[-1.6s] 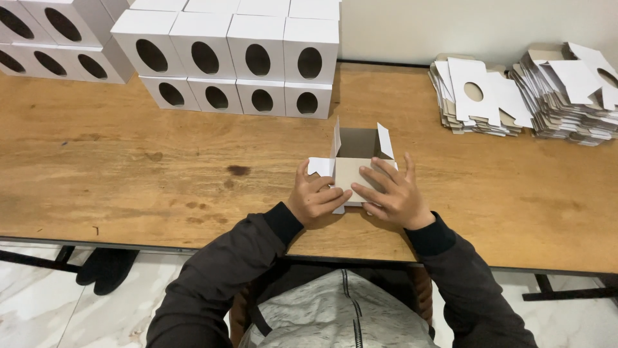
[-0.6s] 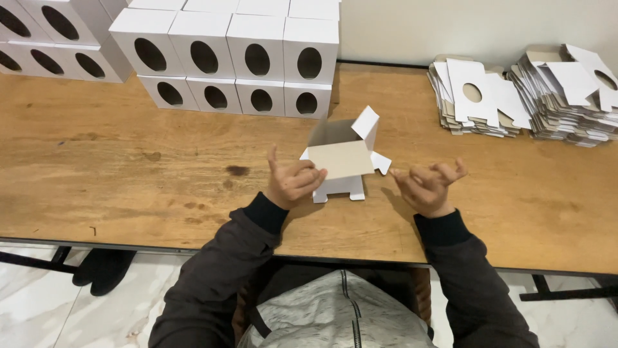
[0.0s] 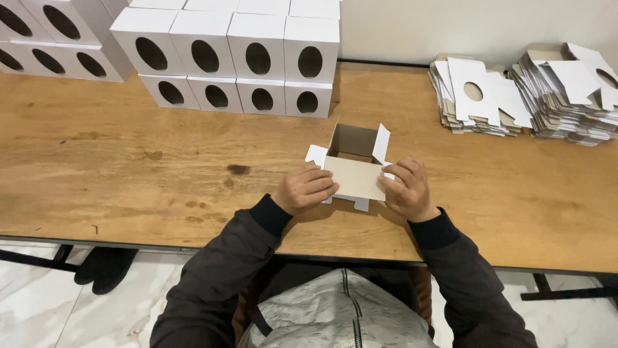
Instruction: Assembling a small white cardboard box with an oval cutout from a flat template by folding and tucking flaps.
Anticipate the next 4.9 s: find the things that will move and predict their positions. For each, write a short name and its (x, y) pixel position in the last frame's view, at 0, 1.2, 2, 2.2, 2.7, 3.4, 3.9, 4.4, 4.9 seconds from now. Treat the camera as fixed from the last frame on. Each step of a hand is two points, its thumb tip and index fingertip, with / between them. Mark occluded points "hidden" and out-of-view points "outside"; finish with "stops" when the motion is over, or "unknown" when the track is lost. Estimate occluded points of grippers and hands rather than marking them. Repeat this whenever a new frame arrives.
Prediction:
small white cardboard box with oval cutout: (353, 169) (367, 172) (350, 170) (348, 170) (354, 169) (353, 171) (355, 178) (355, 181) (357, 188)
left hand: (334, 192)/(336, 189) (314, 173)/(320, 166) (350, 188)/(357, 184) (352, 187)/(358, 182) (352, 183)/(344, 183) (346, 187)/(336, 189) (348, 154)/(345, 152) (341, 162)/(354, 132) (336, 177)/(337, 161)
right hand: (388, 182)/(378, 179) (380, 179)/(392, 153) (367, 189)/(372, 193) (359, 187)/(359, 179) (369, 183)/(372, 183) (370, 185)/(371, 185) (372, 160)/(369, 152) (373, 149)/(372, 136) (361, 155)/(362, 150)

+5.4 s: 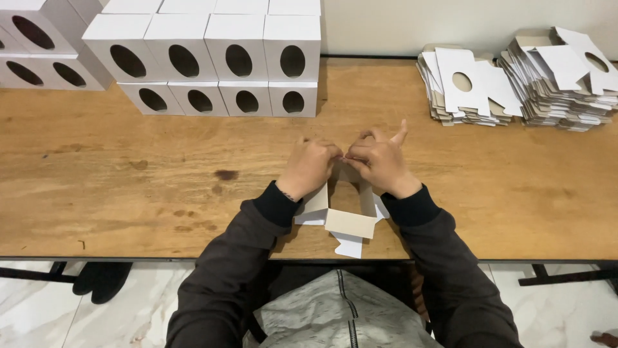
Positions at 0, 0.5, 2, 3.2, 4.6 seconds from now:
small white cardboard box with oval cutout: (348, 198) (343, 200) (354, 185) (347, 155) (349, 182)
left hand: (332, 160)/(338, 160) (339, 161)/(332, 163) (336, 200)/(340, 189) (307, 146)/(309, 117) (313, 137)/(312, 145)
right hand: (347, 158)/(351, 160) (361, 162)/(366, 163) (380, 158)/(373, 138) (387, 126)/(384, 130) (377, 166)/(374, 144)

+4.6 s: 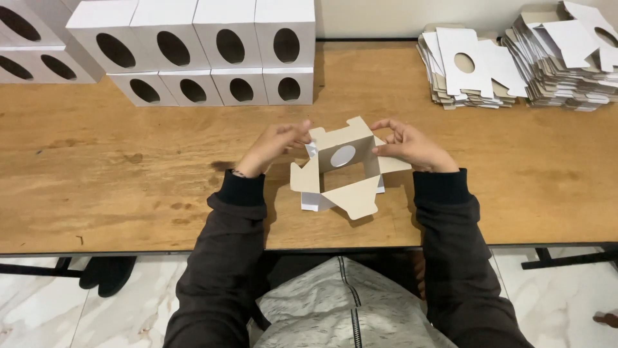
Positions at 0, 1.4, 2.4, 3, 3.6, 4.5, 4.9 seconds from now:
small white cardboard box with oval cutout: (348, 169) (353, 180) (346, 175) (345, 174) (347, 173) (350, 181) (350, 182)
left hand: (309, 123)/(309, 133) (348, 179)/(333, 140) (339, 154)/(322, 135) (336, 152)/(323, 138) (336, 150)/(325, 137) (345, 162)/(327, 144) (345, 162)/(326, 144)
right hand: (376, 152)/(373, 129) (366, 141)/(372, 125) (363, 151)/(356, 156) (356, 158)/(352, 156) (357, 157)/(353, 149) (340, 141)/(341, 137) (350, 147)/(351, 146)

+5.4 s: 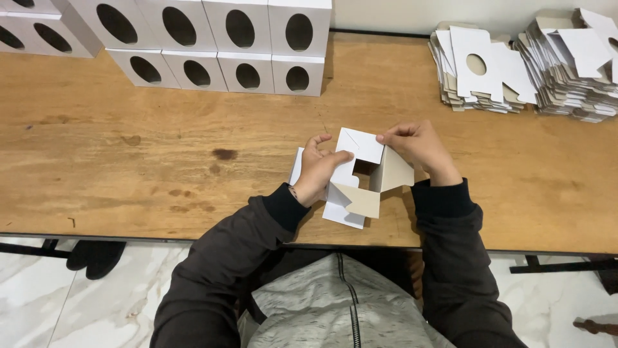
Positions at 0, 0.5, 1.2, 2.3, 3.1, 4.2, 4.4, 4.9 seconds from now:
small white cardboard box with oval cutout: (358, 176) (347, 161) (345, 160) (354, 164) (353, 165) (351, 166) stops
left hand: (349, 156)/(330, 138) (339, 144)/(314, 138) (346, 150)/(320, 133) (348, 161)/(328, 129) (352, 164)/(331, 130) (343, 162)/(327, 133) (339, 155)/(318, 134) (340, 148)/(315, 110)
right hand: (375, 139)/(376, 139) (385, 142)/(395, 112) (383, 218)/(370, 189) (367, 160)/(363, 156) (362, 160)/(366, 155) (354, 185)/(366, 183) (365, 164)/(369, 155) (384, 163)/(391, 124)

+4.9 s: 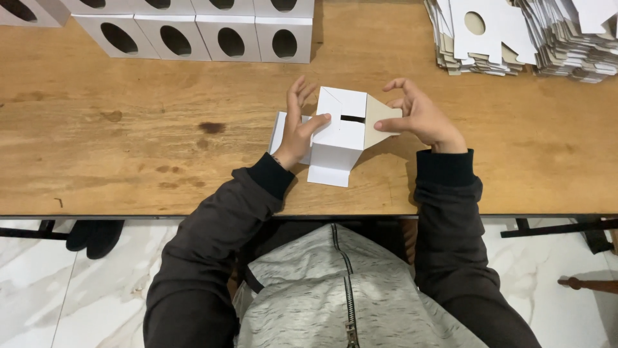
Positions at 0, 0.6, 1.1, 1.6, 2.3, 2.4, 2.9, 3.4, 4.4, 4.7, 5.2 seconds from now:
small white cardboard box with oval cutout: (339, 133) (351, 141) (342, 144) (342, 143) (343, 143) (342, 144) (342, 143) (342, 142) (346, 136) (342, 131) (351, 112)
left hand: (331, 113)/(304, 74) (336, 119)/(328, 96) (337, 112)/(335, 100) (341, 121)/(339, 102) (339, 125)/(339, 115) (339, 124)/(338, 116) (332, 122)/(333, 117) (328, 125)/(333, 121) (333, 157)/(333, 122) (330, 126)/(321, 98) (316, 88)/(326, 101)
right hand: (377, 128)/(384, 86) (365, 94)/(366, 82) (360, 117)/(342, 110) (354, 117)/(346, 107) (348, 126)/(347, 116) (348, 126)/(347, 116) (349, 125)/(348, 118) (351, 122)/(348, 123) (351, 156)/(347, 122) (359, 136)/(357, 85) (369, 76)/(348, 92)

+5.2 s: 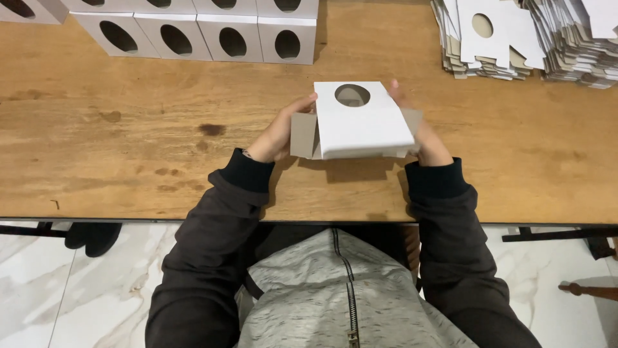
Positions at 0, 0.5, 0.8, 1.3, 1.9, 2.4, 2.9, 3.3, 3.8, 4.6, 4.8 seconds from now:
small white cardboard box with oval cutout: (355, 118) (358, 127) (352, 134) (351, 139) (351, 141) (352, 140) (350, 138) (350, 140) (352, 139) (357, 133) (356, 134)
left hand: (320, 92)/(330, 104) (323, 104)/(334, 126) (319, 116)/(324, 127) (306, 124)/(314, 115) (322, 120)/(327, 105) (326, 122)/(331, 117) (322, 127)/(324, 103) (321, 130)/(314, 92) (333, 136)/(319, 91) (355, 154)/(342, 145) (353, 160)/(344, 141)
right hand: (376, 83)/(353, 97) (372, 110)/(361, 110) (369, 118)/(363, 115) (399, 122)/(395, 110) (384, 125)/(392, 110) (380, 128)/(389, 108) (380, 123)/(386, 107) (377, 129)/(387, 105) (380, 158)/(387, 102) (381, 98)/(393, 88) (378, 105)/(400, 82)

